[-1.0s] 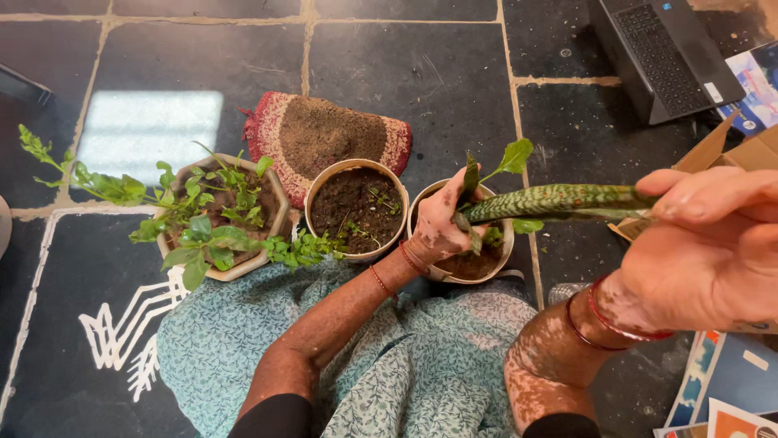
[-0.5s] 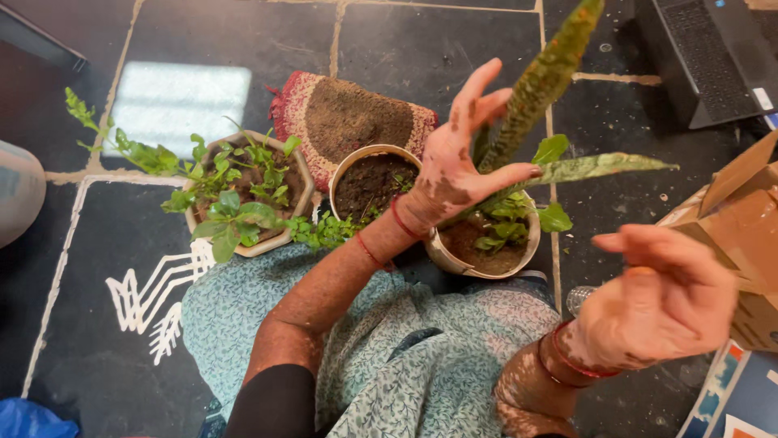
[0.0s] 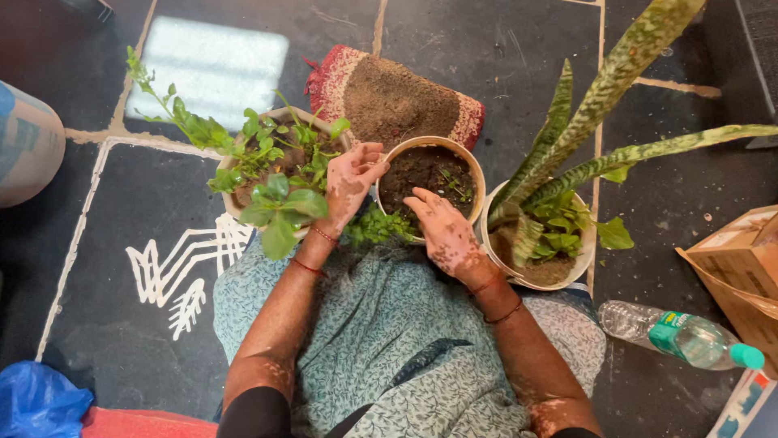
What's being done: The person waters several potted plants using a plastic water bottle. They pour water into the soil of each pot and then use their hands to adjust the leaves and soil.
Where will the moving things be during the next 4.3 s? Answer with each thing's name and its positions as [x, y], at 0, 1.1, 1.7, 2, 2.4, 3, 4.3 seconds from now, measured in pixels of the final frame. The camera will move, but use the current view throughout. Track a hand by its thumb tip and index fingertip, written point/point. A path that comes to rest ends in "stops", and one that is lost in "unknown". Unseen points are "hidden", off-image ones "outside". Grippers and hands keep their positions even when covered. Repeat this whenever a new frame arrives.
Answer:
small-leaved green herb plant: [378, 227] [378, 227] [378, 227] [378, 227] [375, 235] [420, 179] [430, 207]
left hand: [383, 161]/[380, 146] [410, 176]/[408, 155] [407, 178]/[401, 162] [404, 177]/[402, 165] [404, 178]/[403, 165] [417, 185]/[419, 161] [419, 208]/[423, 190]
right hand: [425, 226]/[409, 199] [456, 199]/[453, 187] [449, 218]/[447, 211] [440, 217]/[427, 204] [419, 234]/[418, 225] [494, 170]/[469, 175] [464, 219]/[467, 210]

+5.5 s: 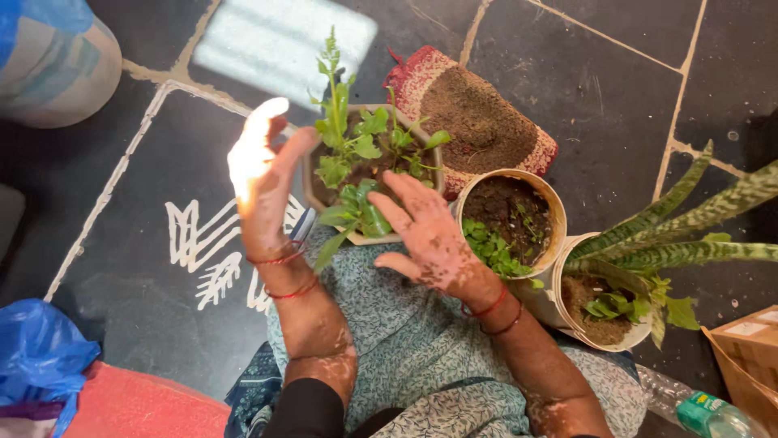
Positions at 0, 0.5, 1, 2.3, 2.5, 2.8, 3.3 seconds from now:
broad-leaved plant with tall stalk: [359, 170] [366, 163] [358, 163] [385, 185] [376, 178] [353, 160] [360, 157]
left hand: [313, 133]/[287, 101] [341, 132]/[343, 117] [305, 125]/[296, 101] [368, 155]/[356, 153] [352, 146]/[360, 135] [321, 113]/[326, 86] [340, 135]/[335, 105]
right hand: [383, 257]/[382, 197] [407, 203]/[402, 188] [430, 147]/[421, 138] [375, 188]/[372, 159] [381, 175]/[374, 155] [386, 196]/[352, 172] [367, 203]/[358, 184]

